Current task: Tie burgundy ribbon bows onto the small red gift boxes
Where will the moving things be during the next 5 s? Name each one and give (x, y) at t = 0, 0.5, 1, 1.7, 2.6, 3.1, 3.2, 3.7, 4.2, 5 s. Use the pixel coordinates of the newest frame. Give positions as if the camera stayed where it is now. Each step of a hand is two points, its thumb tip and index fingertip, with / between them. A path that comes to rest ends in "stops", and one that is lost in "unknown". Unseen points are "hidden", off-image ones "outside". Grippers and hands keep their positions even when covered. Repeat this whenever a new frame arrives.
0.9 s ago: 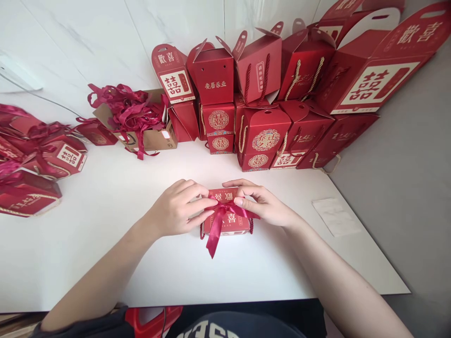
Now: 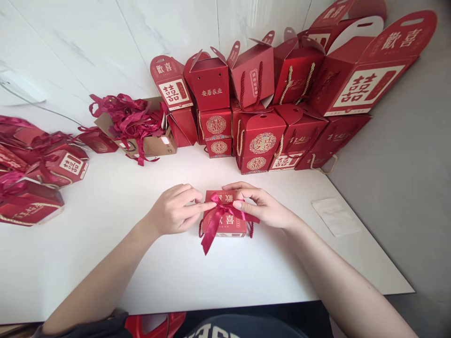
left hand: (198, 206)/(218, 206) (203, 203)/(210, 205) (221, 214)/(216, 209) (219, 214)/(209, 212) (210, 199)/(197, 214) (211, 199)/(197, 215) (212, 200)/(198, 215) (220, 224)/(208, 216) (216, 228)/(211, 219) (211, 218)/(211, 205)
right hand: (234, 203)/(234, 212) (235, 202)/(234, 214) (234, 200)/(239, 214) (237, 196)/(241, 208) (240, 219)/(249, 230) (248, 231)/(261, 243) (253, 235)/(264, 245) (246, 199)/(245, 205) (238, 209)/(247, 219) (239, 205)/(247, 212)

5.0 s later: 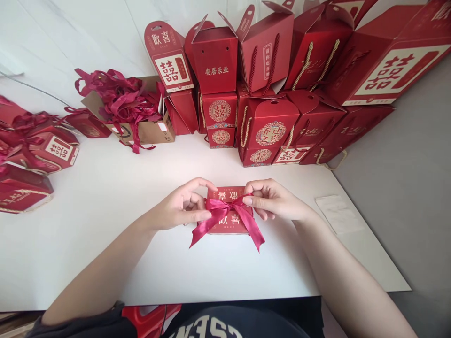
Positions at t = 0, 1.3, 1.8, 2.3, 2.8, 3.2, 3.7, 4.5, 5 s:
small red gift box with burgundy ribbon bow: (229, 209) (230, 213) (231, 214) (222, 214) (222, 212) (223, 213) (226, 215) (219, 222) (228, 205)
left hand: (211, 213)/(211, 199) (211, 236)/(193, 232) (209, 205)/(205, 198) (225, 198)/(202, 209) (230, 217)/(204, 209) (228, 220)/(220, 205) (219, 208)/(210, 211) (215, 204)/(204, 211) (220, 185)/(209, 195)
right hand: (243, 200)/(250, 208) (247, 203)/(250, 205) (245, 192)/(254, 203) (242, 213)/(250, 222) (233, 198)/(248, 207) (235, 191)/(241, 203) (246, 180)/(240, 183) (222, 215)/(220, 212) (231, 196)/(230, 199)

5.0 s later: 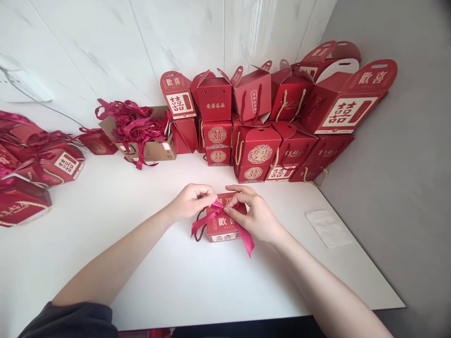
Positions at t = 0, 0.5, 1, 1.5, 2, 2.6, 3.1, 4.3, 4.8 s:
small red gift box with burgundy ribbon bow: (225, 217) (228, 216) (221, 211) (213, 220) (217, 220) (223, 212) (220, 206) stops
left hand: (218, 197)/(208, 207) (212, 202)/(203, 213) (213, 196)/(202, 206) (217, 198)/(210, 210) (214, 224)/(217, 215) (216, 217)/(220, 203) (215, 208)/(209, 200) (215, 190)/(208, 199) (220, 207)/(220, 199)
right hand: (228, 208)/(226, 211) (245, 193)/(239, 192) (208, 248)/(198, 238) (241, 217)/(230, 225) (229, 221)/(234, 226) (230, 253)/(229, 230) (247, 198)/(247, 202) (252, 185)/(253, 202) (242, 196)/(248, 209)

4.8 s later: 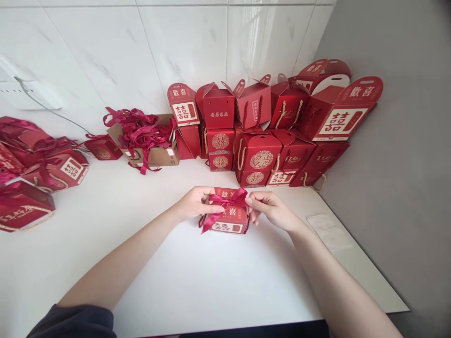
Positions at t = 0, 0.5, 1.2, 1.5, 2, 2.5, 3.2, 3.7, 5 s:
left hand: (225, 210)/(224, 202) (224, 213)/(227, 202) (226, 213)/(228, 204) (226, 206)/(222, 207) (224, 198)/(213, 207) (228, 217)/(225, 207) (227, 218)/(223, 209) (225, 198)/(216, 205) (226, 198)/(213, 205)
right hand: (246, 199)/(252, 212) (245, 204)/(253, 217) (246, 203)/(255, 217) (247, 204)/(256, 215) (248, 211)/(258, 223) (266, 180)/(255, 191) (250, 199)/(253, 208) (240, 208)/(241, 208) (244, 210)/(253, 209)

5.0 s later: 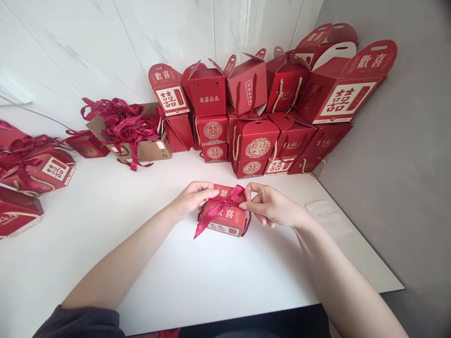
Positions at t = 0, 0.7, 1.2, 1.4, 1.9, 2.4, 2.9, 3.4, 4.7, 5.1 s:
left hand: (221, 192)/(207, 200) (226, 214)/(217, 204) (225, 216)/(224, 205) (225, 204)/(215, 209) (223, 195)/(204, 205) (218, 189)/(206, 203) (218, 189)/(203, 201) (218, 191)/(204, 199) (219, 213)/(203, 228) (219, 218)/(203, 229)
right hand: (239, 205)/(250, 202) (247, 182)/(244, 189) (242, 196)/(241, 207) (242, 196)/(241, 206) (244, 195)/(257, 206) (244, 192)/(245, 188) (243, 191)/(252, 203) (249, 196)/(258, 208) (244, 199)/(249, 208) (243, 198)/(253, 207)

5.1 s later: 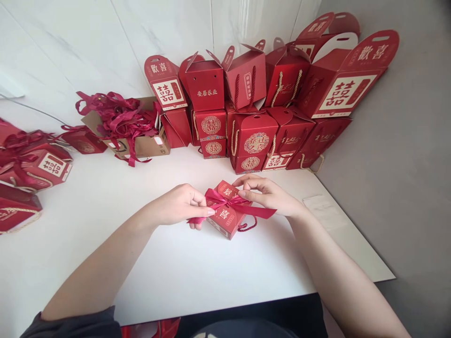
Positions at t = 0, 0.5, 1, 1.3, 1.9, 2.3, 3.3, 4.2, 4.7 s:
small red gift box with burgundy ribbon bow: (225, 208) (222, 211) (208, 226) (208, 226) (226, 202) (223, 200) (221, 202) (223, 203) (219, 194)
left hand: (216, 212)/(201, 222) (192, 229)/(188, 229) (183, 185)/(185, 185) (208, 205)/(206, 211) (210, 206)/(219, 188) (203, 198)/(223, 191) (203, 199)/(214, 187) (217, 220)/(221, 177) (204, 187)/(205, 183)
right hand: (240, 192)/(250, 201) (247, 177)/(246, 187) (241, 203)/(246, 223) (238, 200)/(241, 214) (246, 179)/(243, 183) (229, 208)/(226, 207) (237, 217)/(236, 220) (247, 199)/(248, 206) (246, 180)/(243, 184)

